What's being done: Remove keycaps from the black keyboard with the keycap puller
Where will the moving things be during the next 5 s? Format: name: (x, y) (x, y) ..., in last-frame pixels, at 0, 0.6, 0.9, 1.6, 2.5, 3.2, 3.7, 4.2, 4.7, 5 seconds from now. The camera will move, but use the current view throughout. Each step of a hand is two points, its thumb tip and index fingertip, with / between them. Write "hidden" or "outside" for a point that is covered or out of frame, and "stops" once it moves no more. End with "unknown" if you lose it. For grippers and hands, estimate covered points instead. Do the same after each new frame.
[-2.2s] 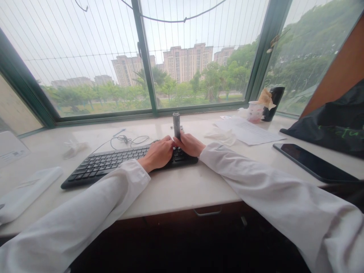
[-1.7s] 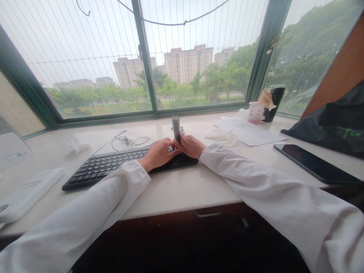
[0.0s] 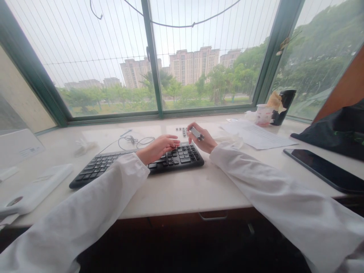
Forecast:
gray metal keycap puller tool: (196, 133) (195, 136) (195, 138) (193, 141) (196, 139) (193, 143) (194, 141) (192, 144) stops
left hand: (174, 147)/(179, 139) (176, 148)/(178, 145) (179, 153)/(178, 151) (178, 146)/(179, 142) (176, 144)/(179, 135) (180, 146)/(180, 136) (180, 146)/(179, 138) stops
right hand: (188, 132)/(188, 132) (186, 135)/(187, 136) (185, 137)/(187, 137) (181, 146)/(186, 137) (183, 139)/(190, 132) (181, 146)/(189, 135) stops

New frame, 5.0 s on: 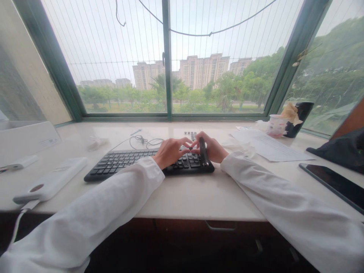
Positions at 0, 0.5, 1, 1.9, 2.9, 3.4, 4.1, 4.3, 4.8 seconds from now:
gray metal keycap puller tool: (203, 151) (205, 139) (193, 130) (192, 130) (192, 128) (191, 129) (191, 128) (193, 127) (196, 128)
small black keycap: (191, 149) (193, 140) hidden hidden hidden hidden hidden hidden hidden
left hand: (190, 151)/(192, 144) (188, 151)/(187, 150) (177, 148)/(177, 149) (176, 148)/(179, 150) (178, 149)/(179, 151) (179, 150)/(180, 151) unknown
right hand: (192, 152)/(199, 142) (195, 139)/(203, 133) (190, 133)/(192, 127) (192, 134)/(191, 129) (191, 131)/(191, 127) (191, 131)/(191, 127) (191, 131)/(191, 128) (192, 131)/(192, 127) (195, 131)/(195, 128)

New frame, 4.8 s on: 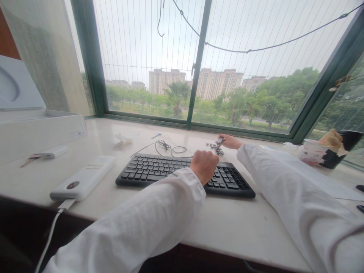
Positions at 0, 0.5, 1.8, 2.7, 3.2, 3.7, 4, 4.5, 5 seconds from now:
gray metal keycap puller tool: (221, 141) (220, 140) (254, 135) (244, 151) (238, 150) (234, 150) (236, 152) (236, 153) (235, 150)
left hand: (211, 162)/(211, 165) (211, 162)/(211, 165) (218, 163)/(213, 167) (231, 177)/(227, 175) (226, 172)/(226, 174) stops
right hand: (219, 144)/(219, 141) (218, 143)/(218, 141) (238, 138)/(233, 151) (234, 159)/(240, 170) (232, 160)/(235, 166) (229, 158)/(230, 163) (230, 158)/(229, 163) (229, 160)/(230, 166) (230, 159)/(234, 166)

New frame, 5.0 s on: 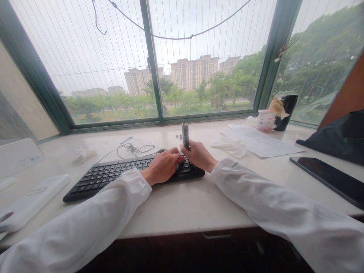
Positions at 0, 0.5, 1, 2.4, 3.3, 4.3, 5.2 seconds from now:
gray metal keycap puller tool: (186, 137) (186, 141) (182, 147) (193, 152) (194, 151) (195, 154) (187, 133)
left hand: (180, 159)/(183, 162) (182, 160)/(184, 162) (184, 162)/(183, 161) (180, 154)/(180, 152) (180, 153)/(177, 150) (181, 157)/(180, 152) (166, 153)/(165, 154)
right hand: (183, 147)/(187, 152) (179, 150)/(184, 153) (176, 155)/(178, 155) (178, 153)/(186, 148) (181, 150)/(187, 147) (182, 158)/(188, 148) (180, 138)/(185, 131)

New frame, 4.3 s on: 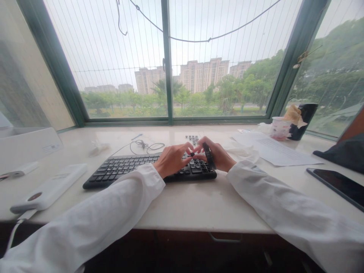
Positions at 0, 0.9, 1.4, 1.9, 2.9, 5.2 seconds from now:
gray metal keycap puller tool: (209, 155) (199, 134) (192, 135) (192, 135) (192, 135) hidden
left hand: (193, 157)/(192, 152) (178, 152)/(176, 153) stops
right hand: (195, 158)/(201, 149) (191, 138)/(196, 132) (191, 139)/(190, 134) unknown

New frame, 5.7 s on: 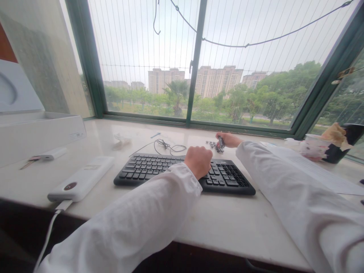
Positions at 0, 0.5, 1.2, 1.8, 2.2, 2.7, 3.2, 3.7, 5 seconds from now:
gray metal keycap puller tool: hidden (220, 137) (265, 149) (262, 150) (253, 154) (252, 153) (247, 152) (244, 152) (240, 160)
left hand: (209, 158)/(205, 160) (210, 159)/(205, 159) (213, 158)/(206, 160) (231, 174)/(226, 172) (237, 181)/(230, 176) (241, 185)/(231, 178) (239, 184)/(229, 178) (239, 184)/(229, 177) (233, 178)/(231, 180)

